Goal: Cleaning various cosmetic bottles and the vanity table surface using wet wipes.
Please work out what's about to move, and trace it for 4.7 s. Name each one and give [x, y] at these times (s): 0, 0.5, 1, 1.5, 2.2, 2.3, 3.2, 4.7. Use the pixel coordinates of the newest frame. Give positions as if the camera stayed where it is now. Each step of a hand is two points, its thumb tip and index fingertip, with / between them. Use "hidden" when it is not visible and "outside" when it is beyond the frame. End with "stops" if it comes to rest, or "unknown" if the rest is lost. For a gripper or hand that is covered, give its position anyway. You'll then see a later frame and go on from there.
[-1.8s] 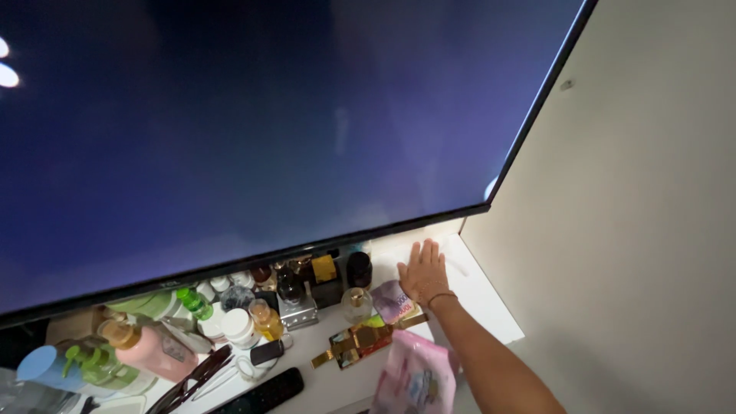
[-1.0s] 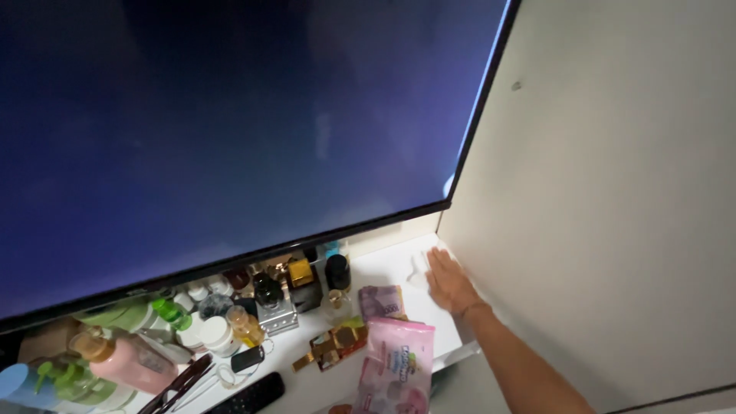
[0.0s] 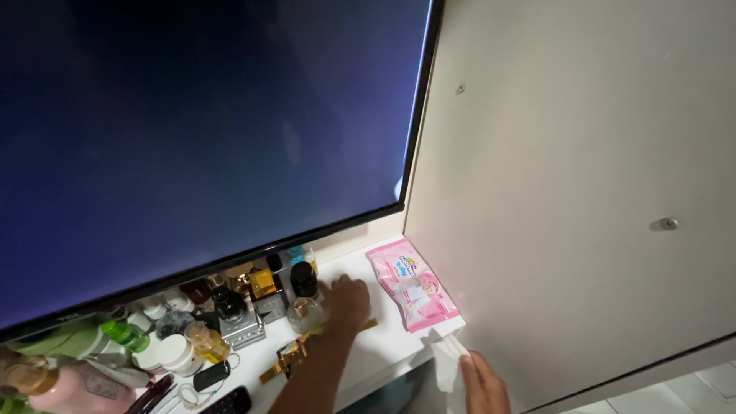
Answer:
white wet wipe: [449, 363] [438, 363] [449, 372] [430, 362] [395, 373] [391, 375] [381, 380] outside
purple banknote: [355, 305] [362, 301] [397, 269] [428, 298] stops
gold wristwatch: [294, 352] [294, 352] [294, 352] [294, 352] [322, 349] [321, 348] [304, 409] outside
left hand: [362, 300]/[353, 287] [365, 300]/[349, 286] [409, 269]/[399, 261] [355, 350]/[361, 333] [325, 362]/[310, 337] [325, 362]/[311, 337] [309, 376]/[333, 383] [292, 399]/[332, 374]
right hand: [468, 359]/[461, 352] [456, 355]/[446, 353] [466, 365]/[458, 364] [449, 352]/[438, 350] [404, 354]/[394, 351] [398, 364]/[390, 357] [387, 377]/[382, 364] outside

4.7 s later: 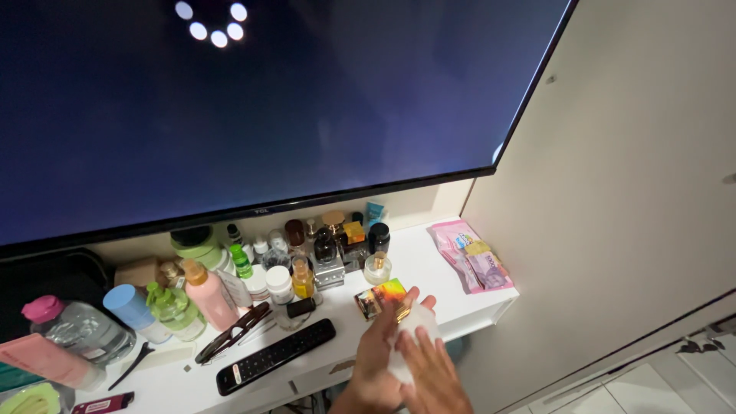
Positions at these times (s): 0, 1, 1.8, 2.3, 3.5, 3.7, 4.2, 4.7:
white wet wipe: [414, 336] [478, 348] [496, 330] [492, 331] [470, 356] [474, 346] [459, 321] [446, 280]
gold wristwatch: [403, 313] [452, 303] [492, 236] stops
red and yellow cigarette pack: [379, 299] [379, 299] [379, 299] [379, 299] [490, 263] [500, 268] stops
round clear perfume bottle: [377, 268] [377, 268] [377, 268] [377, 268] [377, 268] [377, 268] [378, 266] [408, 257]
left hand: [389, 307]/[417, 297] [438, 283]/[448, 282] [460, 259]/[462, 247] [429, 301]/[432, 290] [481, 272]/[452, 252] [437, 276]/[414, 262] [394, 269]/[364, 258] [414, 259]/[393, 249]
right hand: [403, 380]/[405, 342] [463, 344]/[458, 345] [511, 314]/[499, 314] [502, 315]/[497, 309] [478, 344]/[468, 346] [484, 333]/[470, 336] [471, 308]/[457, 302] [466, 271]/[448, 265]

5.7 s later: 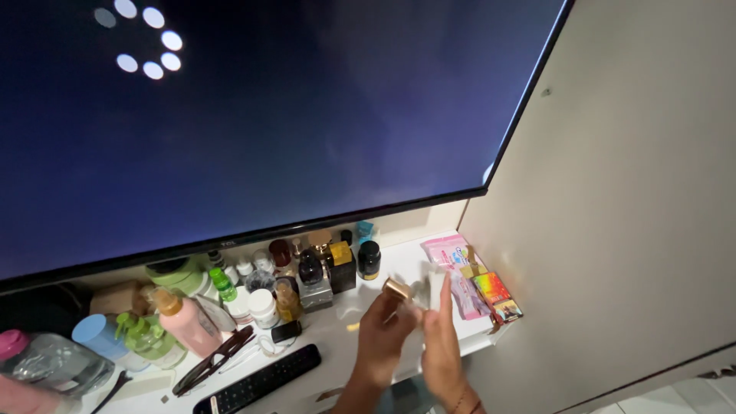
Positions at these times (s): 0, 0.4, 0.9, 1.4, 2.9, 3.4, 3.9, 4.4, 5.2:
white wet wipe: [428, 297] [417, 344] [403, 317] [435, 335] [467, 370] [467, 364] [491, 359] [483, 339] [423, 314]
red and yellow cigarette pack: [498, 297] [498, 297] [498, 297] [498, 297] [498, 297] [498, 297] [498, 297] [490, 280] [490, 284]
round clear perfume bottle: [408, 299] [394, 324] [394, 352] [424, 324] [454, 282] [456, 253] stops
left hand: [407, 306]/[414, 295] [408, 346]/[393, 307] [389, 366]/[388, 327] [419, 352]/[416, 313] [470, 294]/[456, 266] [462, 265]/[460, 239] [463, 274]/[463, 256] [480, 296]/[494, 281] [377, 264]/[344, 243]
right hand: [430, 316]/[440, 280] [445, 320]/[407, 306] [435, 322]/[408, 305] [442, 314]/[419, 307] [479, 357]/[469, 346] [482, 356]/[473, 343] [509, 335]/[506, 336] [496, 323]/[498, 313] [440, 299]/[436, 285]

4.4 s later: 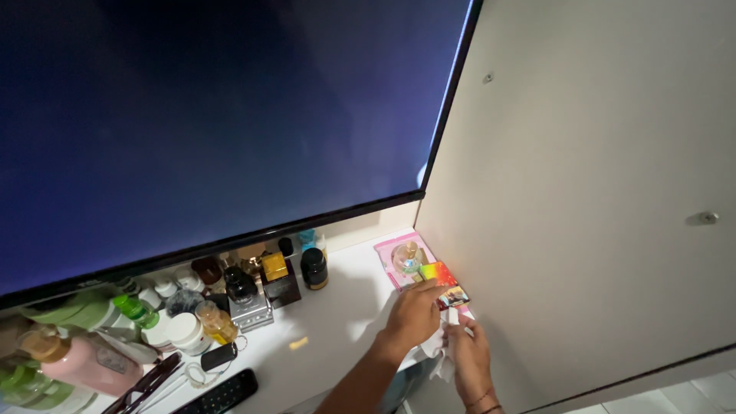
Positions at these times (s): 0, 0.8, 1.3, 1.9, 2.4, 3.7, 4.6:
white wet wipe: [440, 345] [375, 327] [383, 326] [379, 340] [371, 355] [376, 318] [371, 308]
black bottle with yellow label: [314, 268] [312, 268] [326, 268] [355, 311] [352, 323] [359, 295] [352, 318]
left hand: [433, 304]/[446, 287] [324, 277]/[287, 257] [338, 268]/[312, 258] [366, 319]/[343, 293] [363, 338]/[344, 306] [358, 311]/[341, 276] [355, 321]/[344, 297]
right hand: [452, 327]/[454, 316] [392, 310]/[388, 294] [395, 313]/[385, 298] [376, 305]/[358, 301] [364, 315]/[354, 309] [388, 289]/[362, 282] [376, 326]/[371, 304]

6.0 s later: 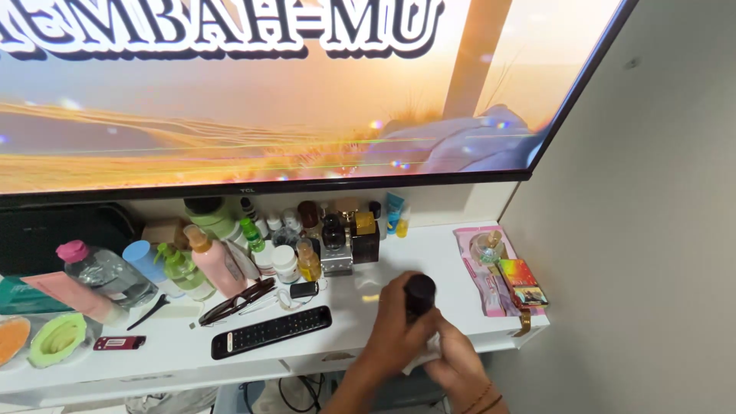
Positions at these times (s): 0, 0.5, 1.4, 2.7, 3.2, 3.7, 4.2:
white wet wipe: [421, 354] [424, 295] [444, 330] [421, 327] [433, 331] [420, 334] [407, 325]
black bottle with yellow label: [417, 299] [408, 287] [429, 283] [437, 250] stops
dark perfume bottle with gold cap: [366, 238] [366, 238] [366, 238] [367, 236] [370, 237] [372, 241] [411, 277]
left hand: [436, 317]/[417, 277] [421, 299]/[402, 272] [427, 293]/[417, 262] [386, 243]/[352, 226] [385, 233]/[359, 221] [386, 235]/[361, 224] [413, 267]/[403, 245]
right hand: [435, 314]/[421, 308] [441, 302]/[430, 286] [471, 292]/[448, 281] [436, 307]/[411, 298] [448, 313]/[420, 302] [434, 310]/[409, 301] [430, 285]/[409, 279]

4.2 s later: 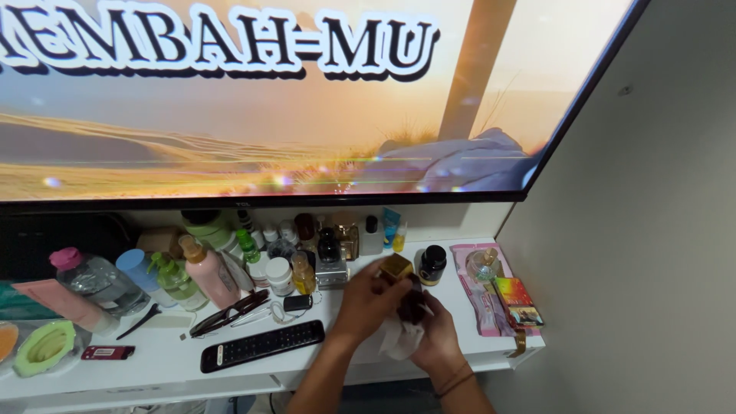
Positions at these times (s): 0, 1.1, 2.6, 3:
white wet wipe: [400, 338] hidden [392, 329] [372, 370]
dark perfume bottle with gold cap: [405, 290] [396, 298] [394, 330] [371, 341]
left hand: [407, 280]/[398, 258] [395, 287]/[391, 267] [372, 298]/[410, 303] [341, 307]/[387, 315]
right hand: [424, 298]/[403, 292] [418, 295]/[413, 269] [407, 337]/[417, 319] [379, 371]/[378, 355]

